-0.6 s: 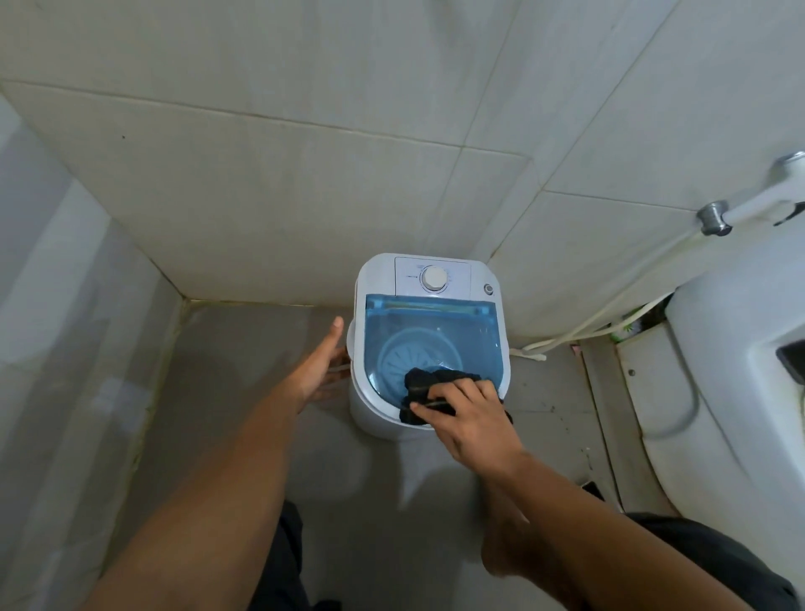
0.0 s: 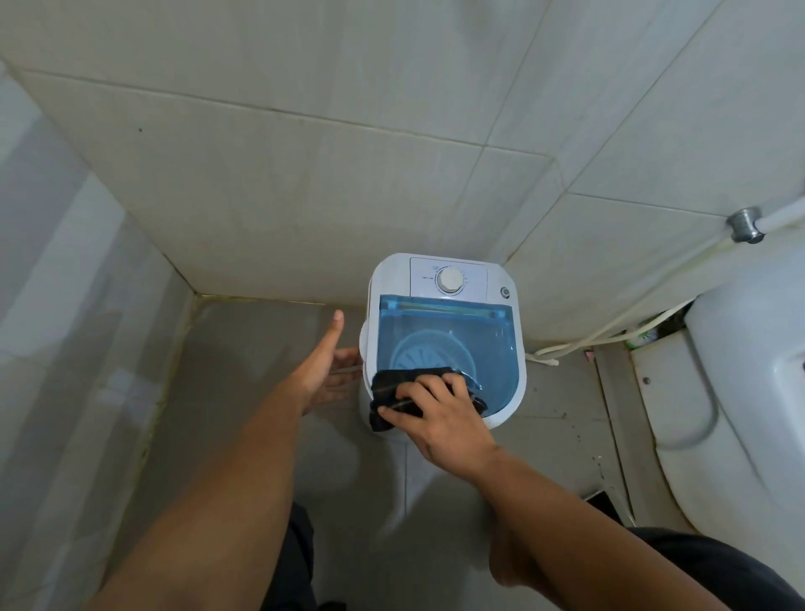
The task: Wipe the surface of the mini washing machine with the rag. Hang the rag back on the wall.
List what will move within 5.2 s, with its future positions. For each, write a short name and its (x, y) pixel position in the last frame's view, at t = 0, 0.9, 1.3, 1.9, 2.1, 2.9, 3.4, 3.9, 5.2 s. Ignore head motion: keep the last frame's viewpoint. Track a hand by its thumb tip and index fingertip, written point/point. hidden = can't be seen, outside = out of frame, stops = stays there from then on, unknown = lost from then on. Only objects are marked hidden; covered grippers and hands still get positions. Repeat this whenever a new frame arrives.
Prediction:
dark striped rag: (409, 393) (377, 302) (405, 253) (397, 373) (470, 307) (528, 378) (406, 447) (370, 343) (530, 423)
left hand: (344, 311)/(372, 355) (320, 308)/(369, 361) (324, 308)/(366, 359) (363, 347)/(369, 355) (362, 350)/(368, 354) (364, 350)/(369, 353) (364, 349)/(369, 353) (311, 307)/(367, 355) (524, 382)/(516, 375)
right hand: (406, 420)/(384, 406) (394, 331)/(371, 304) (414, 265)/(413, 233) (414, 391)/(396, 363) (472, 328)/(477, 302) (523, 388)/(535, 366) (419, 477)/(406, 439) (383, 375)/(369, 336) (570, 361)/(525, 363)

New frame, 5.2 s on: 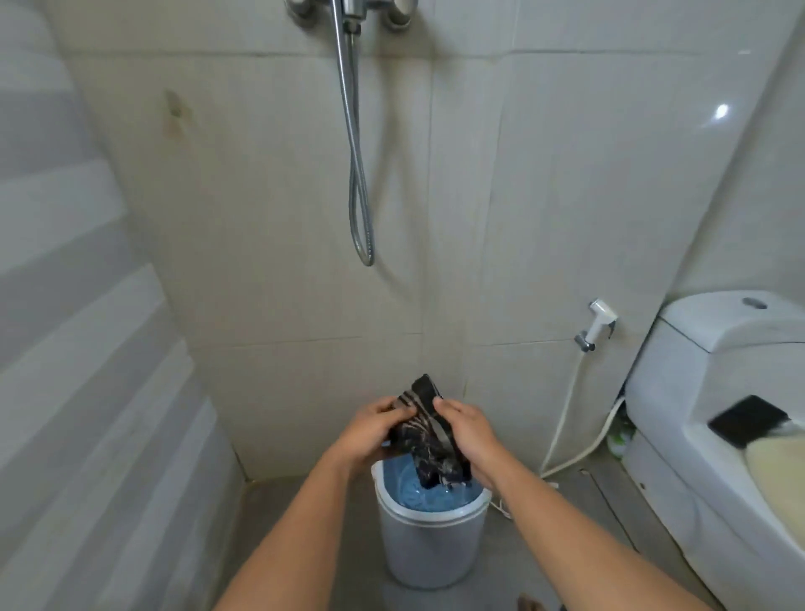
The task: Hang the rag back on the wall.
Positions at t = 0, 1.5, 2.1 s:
dark striped rag: (429, 435) (193, 149) (198, 163)
left hand: (419, 415)/(418, 415) (124, 103)/(154, 99) (154, 130)/(167, 119)
right hand: (434, 403)/(422, 410) (204, 106)/(202, 108) (191, 114)/(184, 111)

